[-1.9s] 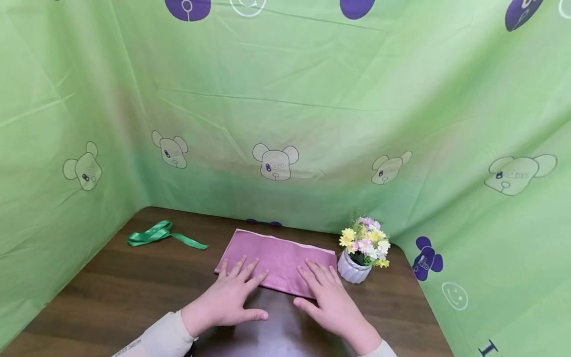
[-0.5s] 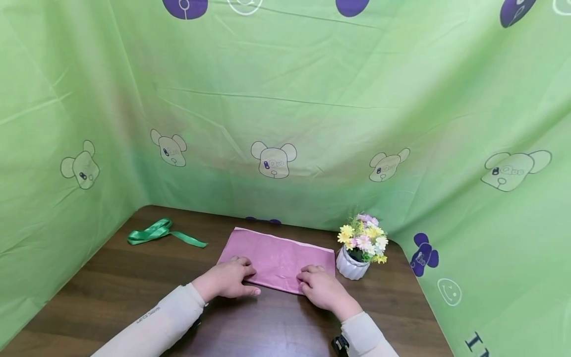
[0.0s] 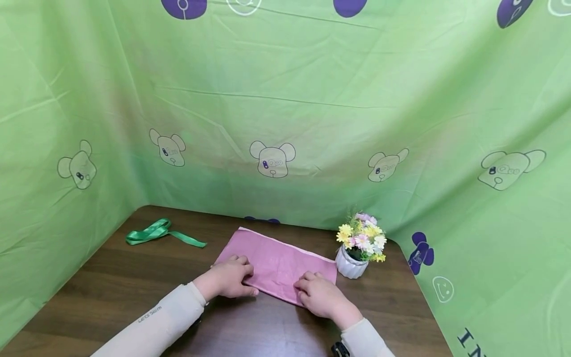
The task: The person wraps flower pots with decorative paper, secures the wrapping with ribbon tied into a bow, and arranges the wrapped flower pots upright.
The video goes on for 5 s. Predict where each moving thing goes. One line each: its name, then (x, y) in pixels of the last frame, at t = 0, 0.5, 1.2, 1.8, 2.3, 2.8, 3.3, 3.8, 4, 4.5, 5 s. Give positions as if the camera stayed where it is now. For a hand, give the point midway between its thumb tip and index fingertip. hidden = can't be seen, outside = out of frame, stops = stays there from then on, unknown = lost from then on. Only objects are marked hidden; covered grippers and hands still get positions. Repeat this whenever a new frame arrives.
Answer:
pink wrapping paper: (276, 266) (276, 278) (276, 286) (275, 291) (274, 292) (275, 292) (276, 295) (277, 296) (277, 296) (277, 296) (276, 305)
left hand: (259, 288) (257, 289) (255, 291) (256, 298) (257, 296) (261, 292) (264, 291) (263, 292) (263, 291) (261, 293) (290, 298)
right hand: (302, 293) (296, 308) (295, 327) (287, 341) (291, 304) (295, 299) (297, 309) (312, 300) stops

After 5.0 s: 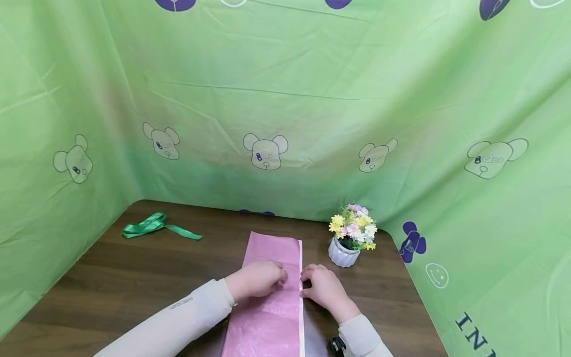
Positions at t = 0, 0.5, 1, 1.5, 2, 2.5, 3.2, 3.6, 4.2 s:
pink wrapping paper: (270, 294) (271, 300) (272, 298) (272, 297) (275, 293) (268, 289) (244, 289) (245, 289) (254, 291)
left hand: (284, 287) (300, 294) (300, 290) (295, 286) (285, 274) (259, 266) (208, 261) (198, 267) (198, 277)
right hand: (307, 290) (305, 290) (306, 291) (307, 290) (307, 291) (306, 292) (307, 296) (315, 295) (325, 297)

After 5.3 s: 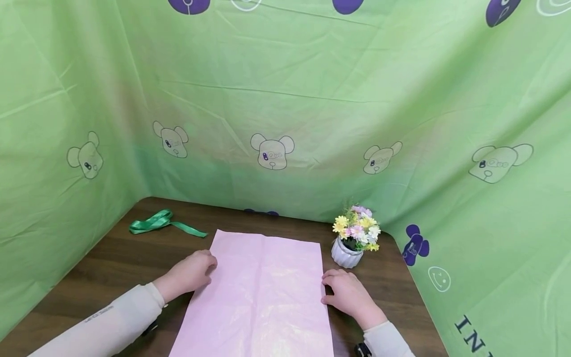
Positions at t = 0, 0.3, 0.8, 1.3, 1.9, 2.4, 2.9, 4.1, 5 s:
white pot of flowers: (352, 241) (352, 241) (352, 241) (352, 241) (352, 241) (352, 241) (352, 239) (340, 228) (284, 251)
right hand: (330, 297) (331, 296) (319, 296) (320, 301) (324, 302) (358, 265) (356, 243) (343, 232) (285, 260)

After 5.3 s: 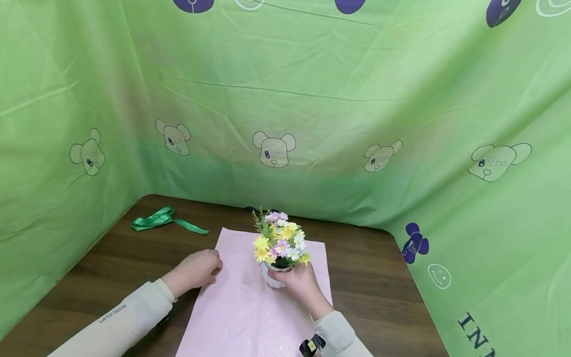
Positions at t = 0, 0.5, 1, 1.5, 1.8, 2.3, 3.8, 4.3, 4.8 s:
white pot of flowers: (279, 254) (279, 257) (280, 257) (280, 256) (287, 254) (293, 250) (292, 261) (293, 263) (299, 267)
left hand: (221, 280) (221, 279) (224, 276) (265, 271) (275, 271) (280, 266) (277, 266) (279, 263) (285, 267)
right hand: (282, 262) (281, 266) (282, 265) (280, 264) (286, 270) (290, 255) (284, 264) (290, 268) (295, 272)

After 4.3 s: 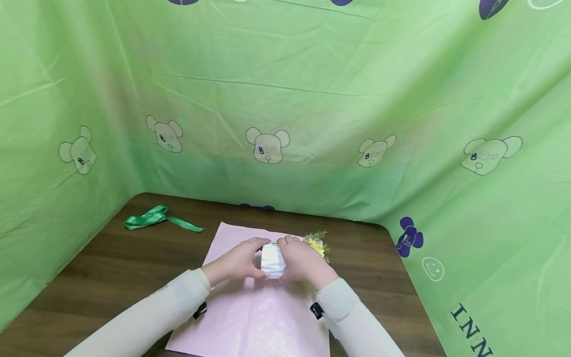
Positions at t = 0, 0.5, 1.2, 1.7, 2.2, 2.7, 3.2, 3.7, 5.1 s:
white pot of flowers: (288, 260) (294, 264) (296, 265) (297, 265) (299, 266) stops
left hand: (274, 260) (280, 264) (282, 265) (284, 265) (280, 264) (223, 268) (218, 270) (217, 270) (245, 238)
right hand: (285, 264) (290, 268) (292, 270) (293, 270) (296, 271) stops

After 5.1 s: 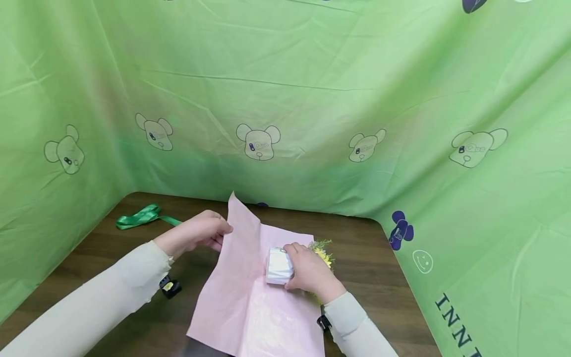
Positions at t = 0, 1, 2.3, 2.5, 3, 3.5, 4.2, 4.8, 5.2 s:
pink wrapping paper: (256, 277) (277, 282) (286, 279) (288, 278) (288, 281) (292, 283) (295, 279) stops
white pot of flowers: (293, 266) (319, 258) (322, 279) (322, 279) (322, 279) (322, 257) (323, 254) (321, 249) (320, 248)
left hand: (237, 235) (299, 242) (297, 246) (293, 252) (294, 258) (292, 261) (294, 265) (293, 267) (286, 267)
right hand: (290, 270) (295, 265) (314, 255) (316, 257) (320, 267) (322, 275) (324, 275) (328, 269) (329, 266)

